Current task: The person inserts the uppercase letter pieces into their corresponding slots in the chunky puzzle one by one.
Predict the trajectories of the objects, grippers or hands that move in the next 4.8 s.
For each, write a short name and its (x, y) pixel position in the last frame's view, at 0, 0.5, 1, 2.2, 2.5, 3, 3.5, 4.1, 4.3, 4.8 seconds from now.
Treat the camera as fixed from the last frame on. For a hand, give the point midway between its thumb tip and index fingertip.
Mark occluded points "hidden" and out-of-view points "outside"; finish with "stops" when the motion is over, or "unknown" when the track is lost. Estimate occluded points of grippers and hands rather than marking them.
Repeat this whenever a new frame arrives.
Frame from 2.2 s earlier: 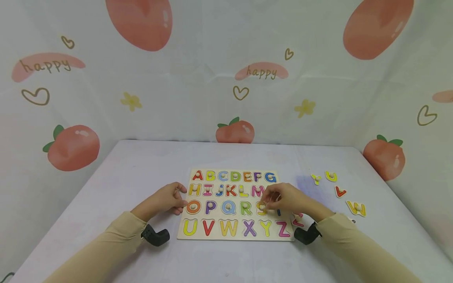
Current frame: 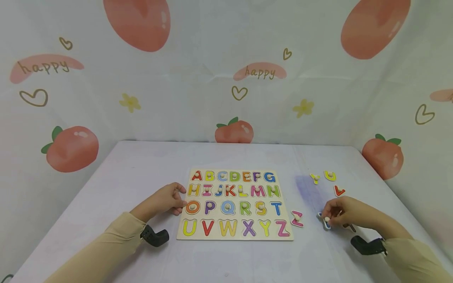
blue letter T piece: (324, 221) (298, 199) (277, 207) stops
right hand: (325, 224) (298, 203) (278, 207) (274, 210) (276, 209) (302, 192) (326, 171) stops

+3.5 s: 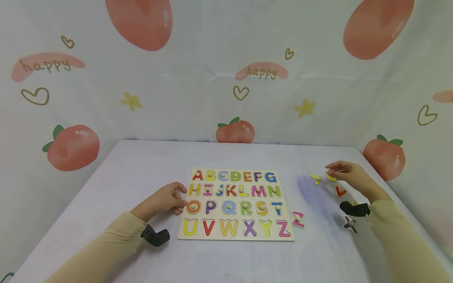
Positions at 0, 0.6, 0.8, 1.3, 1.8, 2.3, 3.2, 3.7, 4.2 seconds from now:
yellow letter U piece: (331, 178) (330, 175) (330, 176) (329, 173) (293, 166) (237, 190) (189, 227) stops
right hand: (327, 172) (331, 175) (331, 176) (330, 173) (294, 168) (236, 192) (187, 230) (185, 231) (193, 225)

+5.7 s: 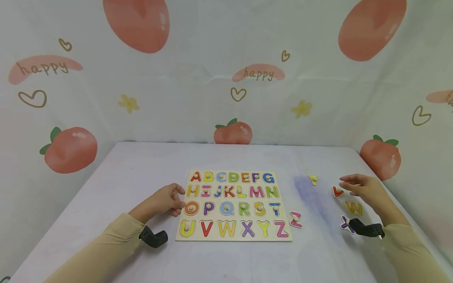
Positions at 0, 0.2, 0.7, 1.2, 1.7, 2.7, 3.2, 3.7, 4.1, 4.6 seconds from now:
red letter V piece: (338, 192) (338, 192) (337, 191) (289, 179) (213, 219) (205, 229) stops
right hand: (339, 183) (340, 187) (337, 192) (288, 179) (212, 220) (201, 230) (210, 219) (270, 184) (307, 184) (351, 198)

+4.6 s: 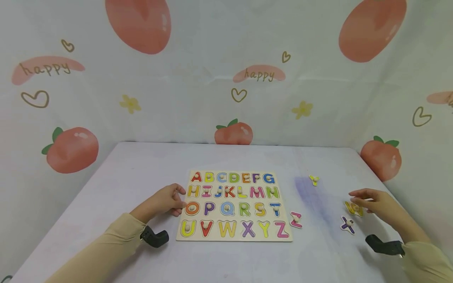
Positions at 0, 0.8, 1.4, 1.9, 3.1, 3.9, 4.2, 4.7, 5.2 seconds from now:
yellow letter W piece: (354, 209) (297, 204) (259, 201) (226, 226) stops

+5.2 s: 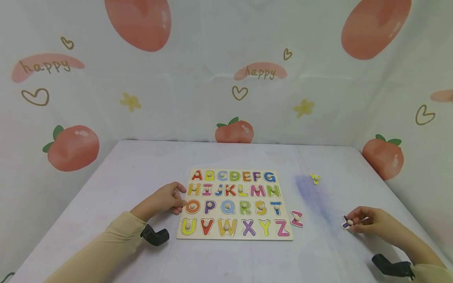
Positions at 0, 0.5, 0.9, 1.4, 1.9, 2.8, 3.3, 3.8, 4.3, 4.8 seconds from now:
purple letter X piece: (348, 222) (341, 216) (292, 208) (252, 223) (248, 227) stops
yellow letter Y piece: (315, 179) (315, 179) (315, 179) (315, 179) (315, 179) (315, 179) (314, 179) (314, 179) (307, 177) (273, 199)
right hand: (350, 227) (342, 218) (291, 211) (252, 224) (247, 229) (257, 217) (298, 178) (313, 177) (305, 177) (272, 202)

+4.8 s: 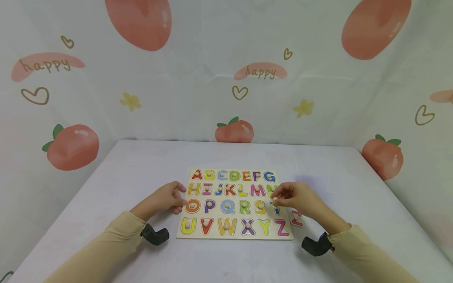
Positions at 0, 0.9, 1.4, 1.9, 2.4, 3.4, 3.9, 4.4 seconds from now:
yellow letter Y piece: (273, 199) (264, 225) stops
pink letter Z piece: (297, 219) (297, 219) (297, 219) (297, 219) (296, 219) (281, 226) (281, 227) hidden
right hand: (272, 202) (262, 229) (261, 230) (285, 214) (294, 221) (280, 228) (278, 232) unknown

